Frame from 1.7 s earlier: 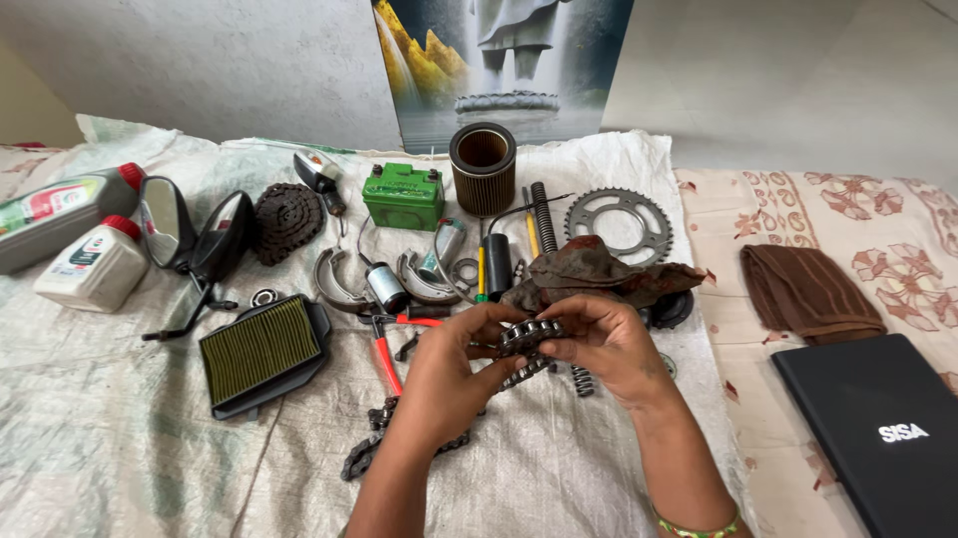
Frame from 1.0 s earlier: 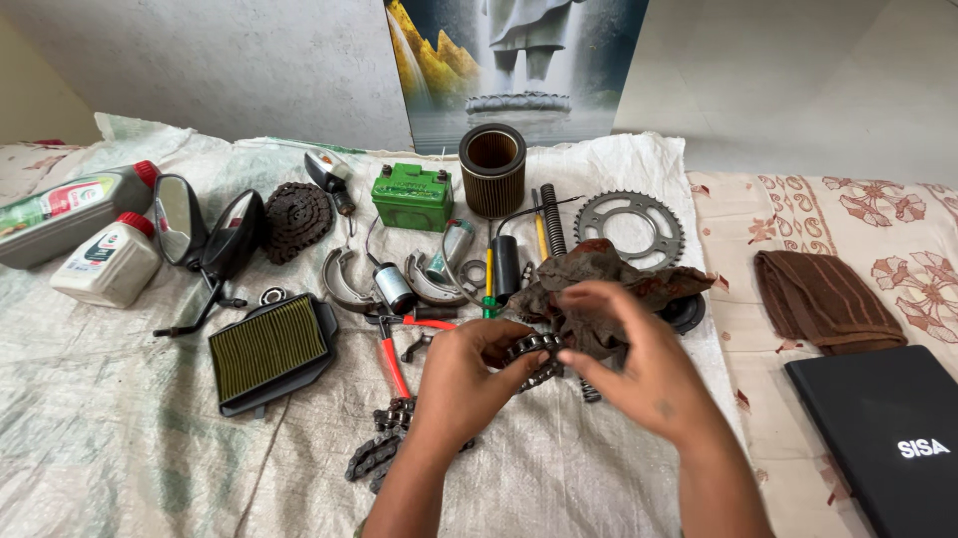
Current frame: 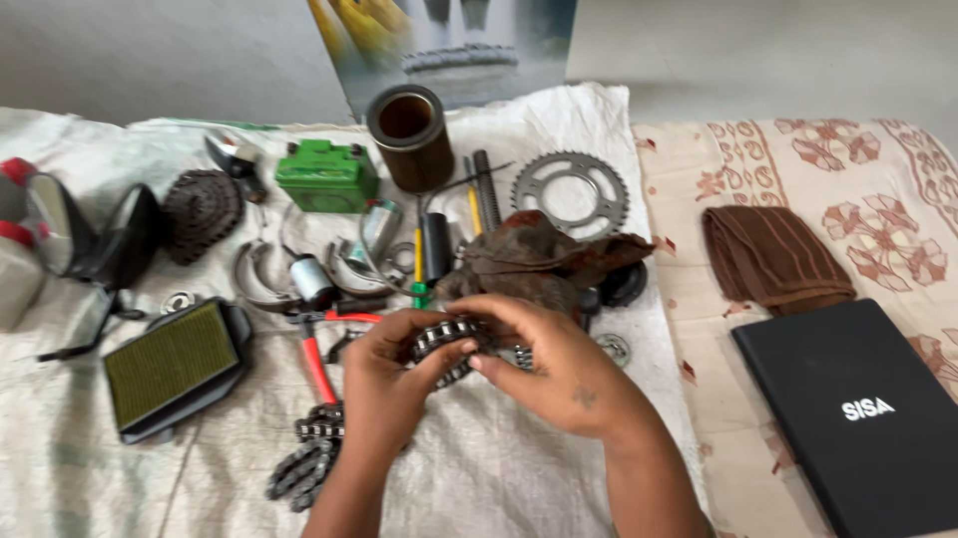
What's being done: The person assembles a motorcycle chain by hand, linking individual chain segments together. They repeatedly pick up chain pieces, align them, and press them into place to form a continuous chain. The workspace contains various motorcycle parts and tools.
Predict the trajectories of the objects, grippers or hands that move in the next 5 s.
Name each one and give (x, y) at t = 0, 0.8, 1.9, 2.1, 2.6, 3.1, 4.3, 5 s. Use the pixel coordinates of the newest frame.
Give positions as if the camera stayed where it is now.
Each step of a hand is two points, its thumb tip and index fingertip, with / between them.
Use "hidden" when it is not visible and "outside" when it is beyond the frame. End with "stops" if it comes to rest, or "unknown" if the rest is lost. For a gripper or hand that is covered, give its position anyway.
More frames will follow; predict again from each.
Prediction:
long dark metal motorcycle chain: (448, 342) (435, 346) (464, 348) (455, 341) (464, 337) (475, 332) (482, 369) (453, 346)
left hand: (466, 343)/(452, 319) (425, 360)/(422, 323) (434, 380)/(444, 325) (439, 360)/(441, 314) (459, 355)/(455, 307) (466, 351)/(458, 312) (476, 363)/(476, 384) (438, 347)/(469, 352)
right hand: (472, 364)/(454, 309) (448, 394)/(446, 349) (467, 366)/(463, 334) (473, 358)/(470, 324) (480, 363)/(487, 336) (484, 353)/(478, 316) (480, 390)/(473, 358) (469, 360)/(461, 324)

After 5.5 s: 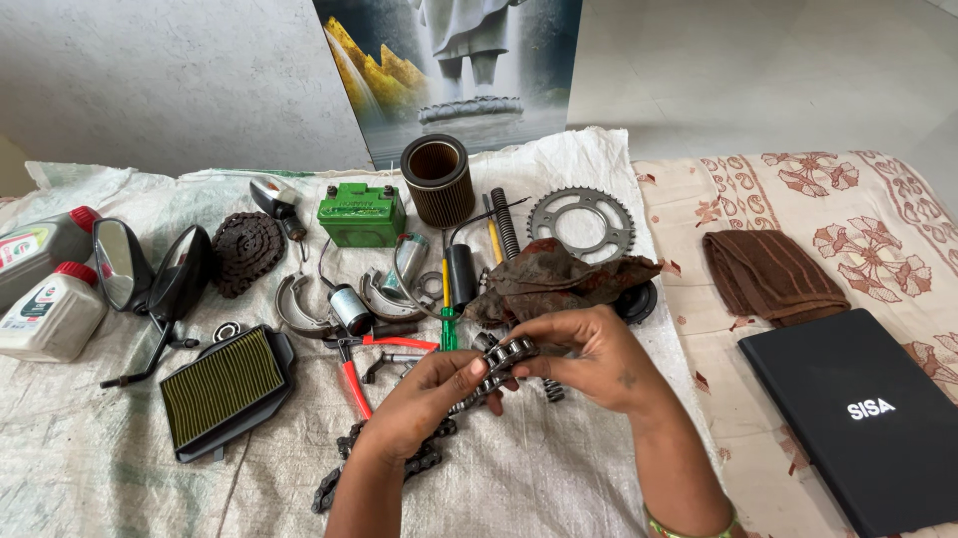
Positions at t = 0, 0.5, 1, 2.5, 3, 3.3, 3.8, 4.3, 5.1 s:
long dark metal motorcycle chain: (501, 362) (508, 370) (496, 359) (508, 364) (478, 353) (479, 347) (492, 358) (496, 365) (509, 361)
left hand: (480, 364)/(505, 385) (495, 362)/(502, 392) (474, 355)/(498, 378) (495, 357)/(503, 382) (450, 345)/(486, 361) (454, 343)/(473, 339) (472, 354)/(486, 341) (477, 373)/(492, 347) (486, 364)/(506, 379)
right hand: (520, 373)/(505, 343) (518, 384)/(501, 354) (503, 375)/(492, 334) (522, 378)/(515, 347) (488, 372)/(468, 340) (490, 357)/(477, 326) (506, 367)/(489, 335) (510, 376)/(493, 346) (522, 368)/(512, 341)

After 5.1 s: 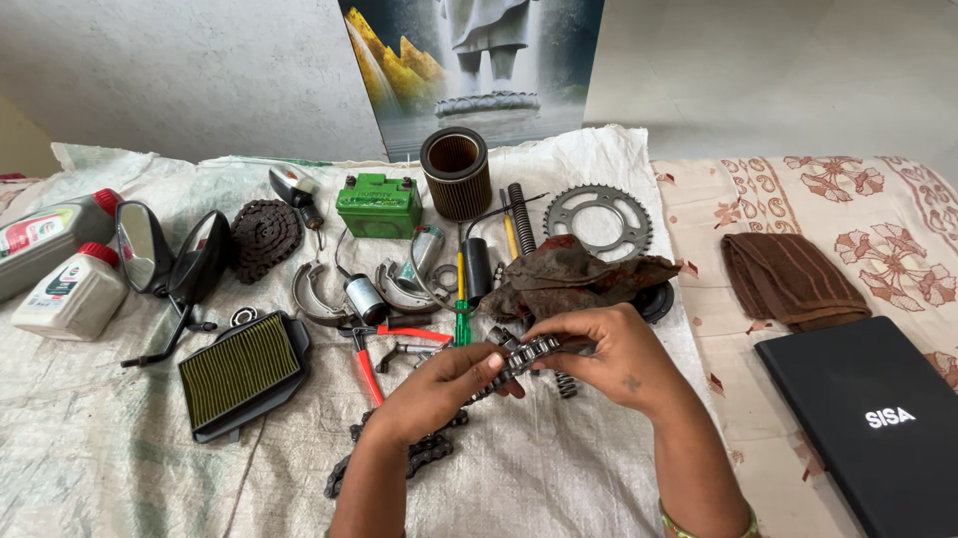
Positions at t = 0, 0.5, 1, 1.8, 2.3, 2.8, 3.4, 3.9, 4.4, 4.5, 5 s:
long dark metal motorcycle chain: (524, 357) (530, 358) (493, 342) (476, 350) (473, 357) (470, 359) (470, 352) (472, 339) (475, 337) (478, 337) (485, 345)
left hand: (502, 359)/(520, 375) (518, 365)/(507, 382) (468, 337)/(489, 355) (490, 353)/(473, 328) (484, 371)/(465, 345) (478, 372)/(464, 346) (487, 354)/(465, 332) (484, 335)/(461, 312) (488, 338)/(464, 312) (491, 339)/(468, 313) (481, 360)/(469, 334)
right hand: (538, 365)/(528, 337) (531, 368)/(522, 341) (514, 362)/(506, 310) (500, 367)/(500, 342) (502, 368)/(497, 347) (501, 367)/(495, 349) (498, 369)/(498, 351) (494, 363)/(487, 339) (486, 366)/(479, 345) (486, 363)/(480, 344) (504, 360)/(500, 333)

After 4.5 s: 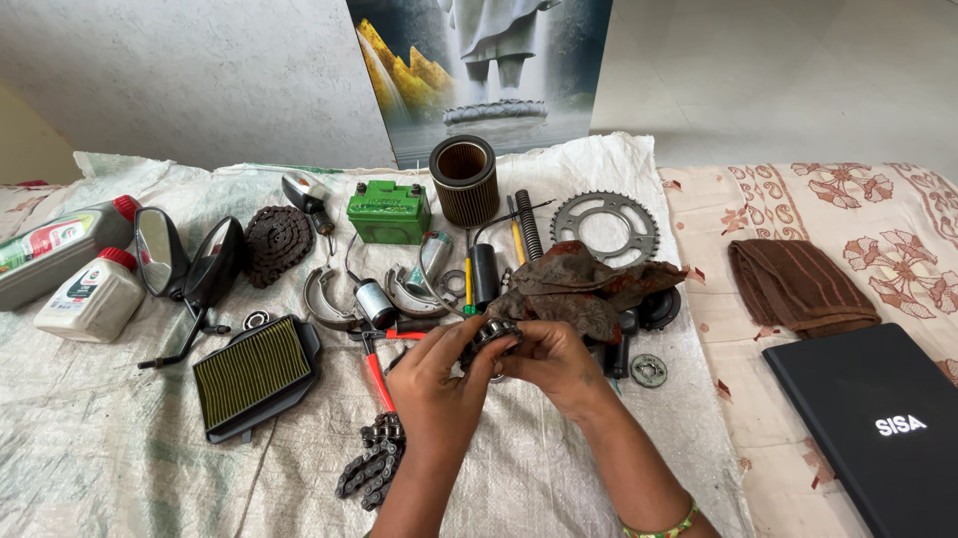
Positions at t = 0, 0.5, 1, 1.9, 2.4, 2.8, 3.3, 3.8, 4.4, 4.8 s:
long dark metal motorcycle chain: (488, 339) (496, 347) (498, 372) (494, 366) (414, 354) (334, 359) (347, 396) (312, 399) (215, 380) (392, 442)
left hand: (502, 340)/(478, 315) (492, 361)/(480, 336) (486, 399)/(477, 363) (501, 381)/(491, 355) (426, 347)/(401, 318) (354, 335)/(355, 327) (381, 381)/(376, 370) (307, 439)/(306, 397) (225, 365)/(252, 338) (408, 504)/(390, 460)
right hand: (496, 365)/(490, 346) (514, 362)/(510, 335) (519, 381)/(511, 354) (504, 377)/(499, 342) (425, 428)/(437, 387) (411, 408)/(399, 378) outside outside/(431, 466) outside outside

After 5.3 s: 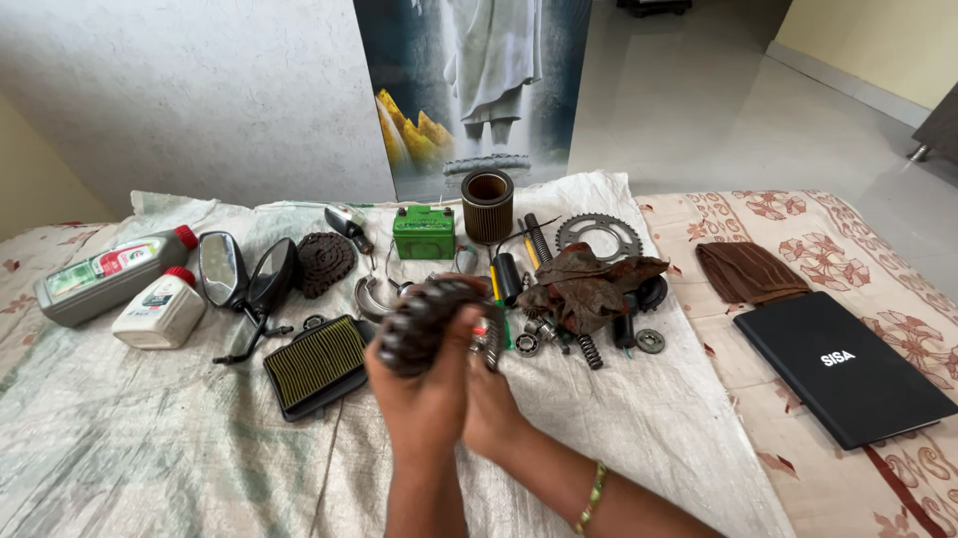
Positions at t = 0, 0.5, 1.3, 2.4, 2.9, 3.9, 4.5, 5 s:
long dark metal motorcycle chain: (427, 324) (491, 300) (595, 324) (587, 328) (583, 323) (577, 325) (601, 327) (591, 336)
left hand: (476, 308)/(462, 285) (523, 291)/(523, 288) (618, 326)/(616, 308) (602, 307)/(592, 311) (572, 293)/(572, 320) (575, 304)/(563, 314) (618, 326)/(607, 305) (616, 338)/(605, 318)
right hand: (443, 392)/(433, 368) (559, 397)/(555, 383) (627, 319)/(619, 317) (609, 332)/(602, 319) (598, 334)/(595, 319) (598, 339)/(588, 326) (610, 348)/(604, 334) (605, 357)/(597, 344)

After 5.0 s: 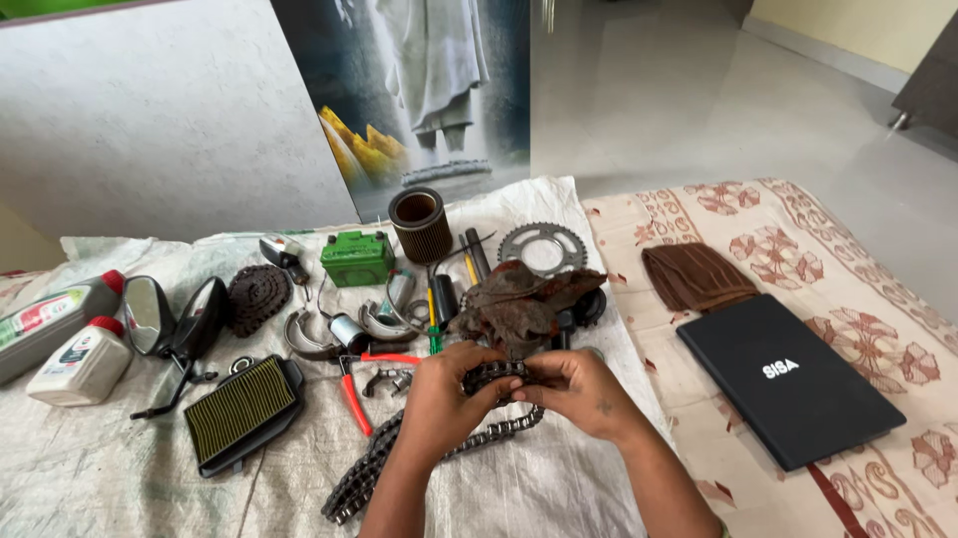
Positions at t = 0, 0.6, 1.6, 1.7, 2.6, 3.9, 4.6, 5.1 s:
long dark metal motorcycle chain: (495, 380) (498, 379) (539, 359) (549, 349) (561, 386) (555, 393) stops
left hand: (513, 384)/(503, 362) (512, 374)/(497, 361) (539, 386)/(511, 345) (547, 417)/(533, 388) (524, 441)/(507, 399) (545, 422)/(544, 392) (559, 423)/(538, 408) (559, 413)/(549, 400)
right hand: (516, 398)/(510, 384) (520, 391)/(515, 377) (559, 363)/(554, 345) (571, 354)/(566, 338) (569, 390)/(567, 367) (573, 391)/(568, 369) (569, 398)/(566, 379) (560, 395)/(558, 378)

